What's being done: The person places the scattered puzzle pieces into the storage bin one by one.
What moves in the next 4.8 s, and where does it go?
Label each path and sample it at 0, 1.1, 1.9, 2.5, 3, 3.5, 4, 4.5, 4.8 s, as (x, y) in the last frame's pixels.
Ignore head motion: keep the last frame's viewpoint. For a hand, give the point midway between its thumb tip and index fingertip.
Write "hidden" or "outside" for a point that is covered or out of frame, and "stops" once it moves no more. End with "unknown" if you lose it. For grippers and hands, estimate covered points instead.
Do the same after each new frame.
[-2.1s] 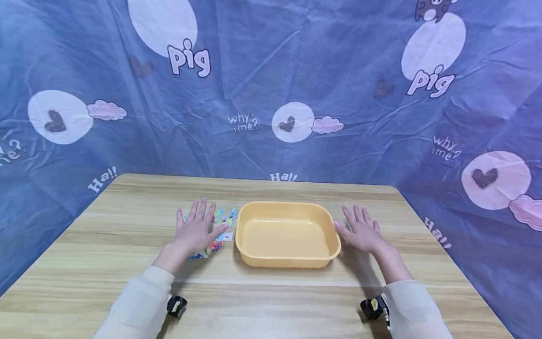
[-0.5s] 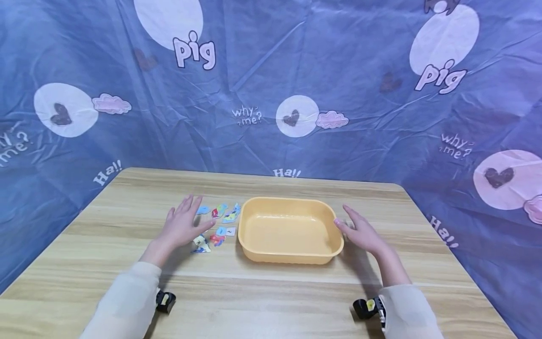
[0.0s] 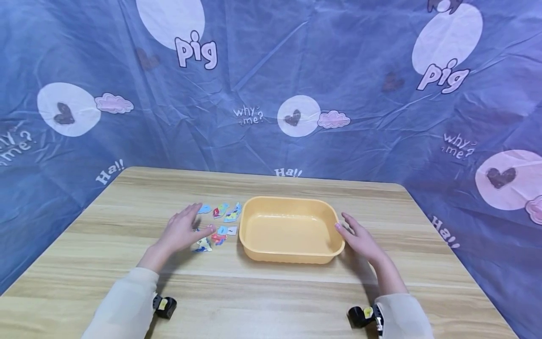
left hand: (210, 217) (211, 223) (211, 225) (212, 228) stops

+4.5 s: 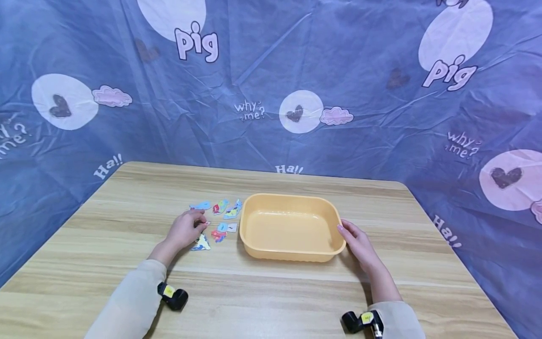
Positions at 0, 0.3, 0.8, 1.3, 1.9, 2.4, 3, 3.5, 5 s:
small pink and white puzzle piece: (207, 223) (206, 222) (205, 222) (206, 220) (212, 214) (219, 211) (229, 205) (242, 199) (286, 192)
left hand: (209, 227) (208, 227) (207, 227) (209, 224) (214, 218) (221, 214) (231, 208) (245, 201) (290, 194)

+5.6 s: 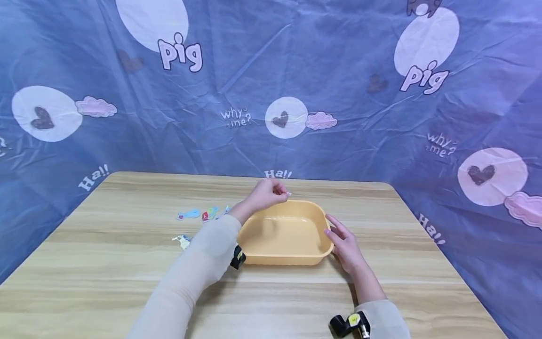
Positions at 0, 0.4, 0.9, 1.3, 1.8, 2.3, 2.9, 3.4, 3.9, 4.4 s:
small pink and white puzzle piece: (288, 194) (296, 202) (303, 210) (304, 215) (304, 219) stops
left hand: (292, 197) (301, 207) (308, 213) (309, 218) (309, 221) stops

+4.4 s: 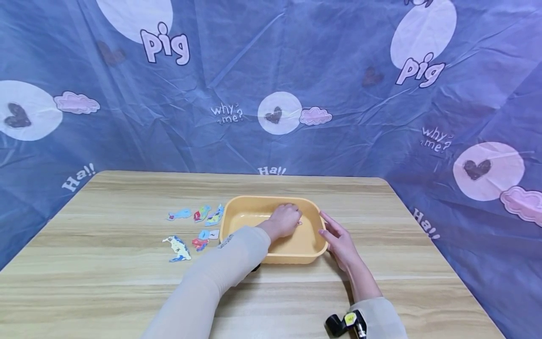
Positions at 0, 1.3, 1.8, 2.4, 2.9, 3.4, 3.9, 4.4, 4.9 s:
left hand: (304, 221) (301, 209) (272, 191) (226, 204) (207, 222) (196, 239) (199, 247) stops

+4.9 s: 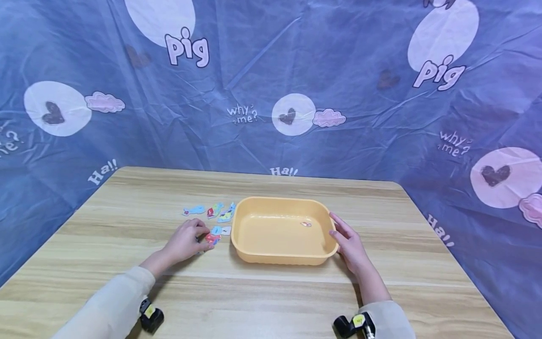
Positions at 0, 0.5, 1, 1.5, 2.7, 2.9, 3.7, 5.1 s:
red and purple puzzle piece: (213, 239) (213, 239) (214, 237) (212, 232) (215, 216) (219, 214) (242, 205) (283, 207)
left hand: (214, 242) (215, 241) (216, 240) (215, 235) (218, 218) (222, 215) (247, 207) (289, 212)

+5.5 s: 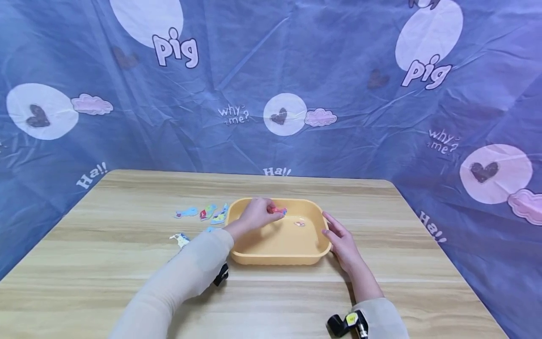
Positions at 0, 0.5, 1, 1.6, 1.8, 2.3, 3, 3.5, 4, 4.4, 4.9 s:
red and purple puzzle piece: (279, 211) (282, 216) (283, 218) (281, 218) (281, 219) (281, 220) stops
left hand: (285, 215) (289, 220) (290, 222) (287, 223) (287, 224) (287, 226) (285, 227) (284, 225) (291, 207) (294, 201) (281, 187)

